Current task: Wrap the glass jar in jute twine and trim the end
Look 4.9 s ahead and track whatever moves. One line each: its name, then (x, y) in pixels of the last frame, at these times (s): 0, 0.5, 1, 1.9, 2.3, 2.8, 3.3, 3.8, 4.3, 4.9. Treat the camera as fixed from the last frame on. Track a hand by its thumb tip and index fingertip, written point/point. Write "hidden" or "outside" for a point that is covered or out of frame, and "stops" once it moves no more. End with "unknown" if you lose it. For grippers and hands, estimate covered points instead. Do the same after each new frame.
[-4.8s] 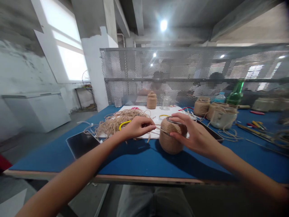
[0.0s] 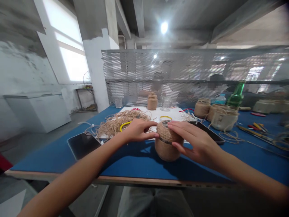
left hand: (158, 136)/(158, 126) (159, 135)/(158, 125) (160, 136)/(159, 126) (162, 139)/(156, 131) (162, 142)/(151, 134) (159, 138)/(157, 129) (159, 137)/(156, 128) (159, 136)/(155, 127) (161, 138)/(154, 130) (159, 136)/(156, 126)
right hand: (175, 144)/(168, 128) (173, 142)/(167, 127) (167, 138)/(164, 128) (173, 154)/(182, 123) (168, 154)/(180, 120) (177, 156)/(178, 119) (169, 153)/(181, 122) (174, 156)/(178, 119) (164, 153)/(180, 122) (175, 151)/(174, 119)

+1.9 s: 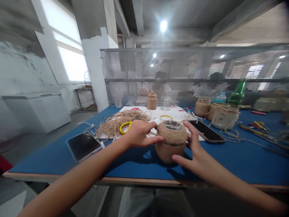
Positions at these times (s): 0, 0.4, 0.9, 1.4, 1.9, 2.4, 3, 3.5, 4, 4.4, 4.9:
left hand: (163, 139)/(156, 131) (162, 142)/(151, 135) (160, 138)/(157, 129) (159, 137)/(156, 128) (159, 136)/(156, 127) (161, 138)/(154, 129) (159, 136)/(156, 125) (161, 137)/(156, 125) (159, 136)/(155, 126) (160, 136)/(158, 126) (160, 135)/(158, 126)
right hand: (173, 154)/(183, 123) (169, 154)/(180, 119) (178, 156)/(178, 118) (170, 154)/(181, 121) (174, 156)/(178, 118) (164, 153)/(180, 122) (175, 151)/(174, 118) (168, 151)/(182, 121) (175, 149)/(175, 119) (179, 152)/(183, 117) (172, 146)/(183, 117)

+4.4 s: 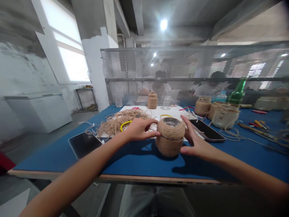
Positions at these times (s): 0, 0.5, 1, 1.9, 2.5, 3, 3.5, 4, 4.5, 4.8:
left hand: (160, 134)/(158, 124) (160, 134)/(158, 125) (159, 134)/(158, 125) (159, 133)/(157, 124) (160, 133)/(159, 124) (159, 134)/(156, 126) (160, 133)/(158, 126) (163, 138)/(153, 131) (160, 136)/(158, 127) (161, 135)/(158, 126)
right hand: (178, 150)/(182, 116) (172, 144)/(182, 116) (181, 145)/(176, 115) (176, 146)/(176, 117) (167, 149)/(183, 120) (174, 148)/(176, 119) (176, 146)/(183, 120) (168, 146)/(181, 119) (177, 149)/(175, 116) (171, 151)/(184, 117)

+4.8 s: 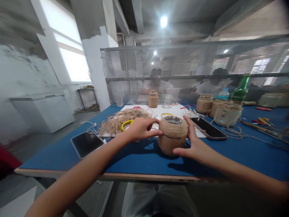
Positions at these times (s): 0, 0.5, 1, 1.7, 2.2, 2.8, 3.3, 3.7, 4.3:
left hand: (162, 133)/(159, 125) (160, 132)/(158, 123) (161, 132)/(158, 124) (160, 131)/(158, 122) (159, 129)/(157, 121) (159, 129)/(157, 122) (157, 128)/(155, 121) stops
right hand: (173, 149)/(185, 115) (177, 143)/(178, 114) (169, 146)/(184, 116) (178, 146)/(181, 114) (173, 143)/(182, 114) (173, 145)/(184, 113) (180, 145)/(180, 114) (173, 142)/(184, 114) (179, 144)/(183, 114)

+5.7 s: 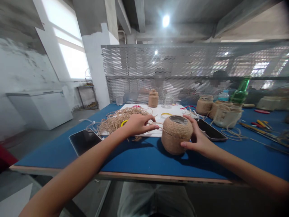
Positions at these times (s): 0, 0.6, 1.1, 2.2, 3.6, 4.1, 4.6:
twine-wrapped glass jar: (177, 135) (176, 135) (175, 135) (179, 136) (183, 138) stops
right hand: (180, 142)/(184, 116) (175, 144)/(188, 117) (180, 146)/(184, 115) (186, 146)/(188, 117) (193, 121)/(180, 111) (158, 124)/(151, 125) (159, 126)/(155, 127)

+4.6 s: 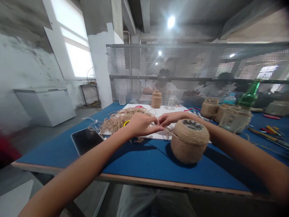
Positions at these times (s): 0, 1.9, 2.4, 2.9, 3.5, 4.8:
twine-wrapped glass jar: (190, 142) (190, 142) (190, 142) (190, 142) (186, 140) (182, 138)
jute twine strand: (166, 128) (175, 110) (171, 121) (168, 131) stops
right hand: (162, 128)/(159, 129) (219, 91)/(217, 92) (208, 90)/(205, 93) (205, 150)/(208, 110) (190, 150)/(197, 123) (190, 150)/(194, 117)

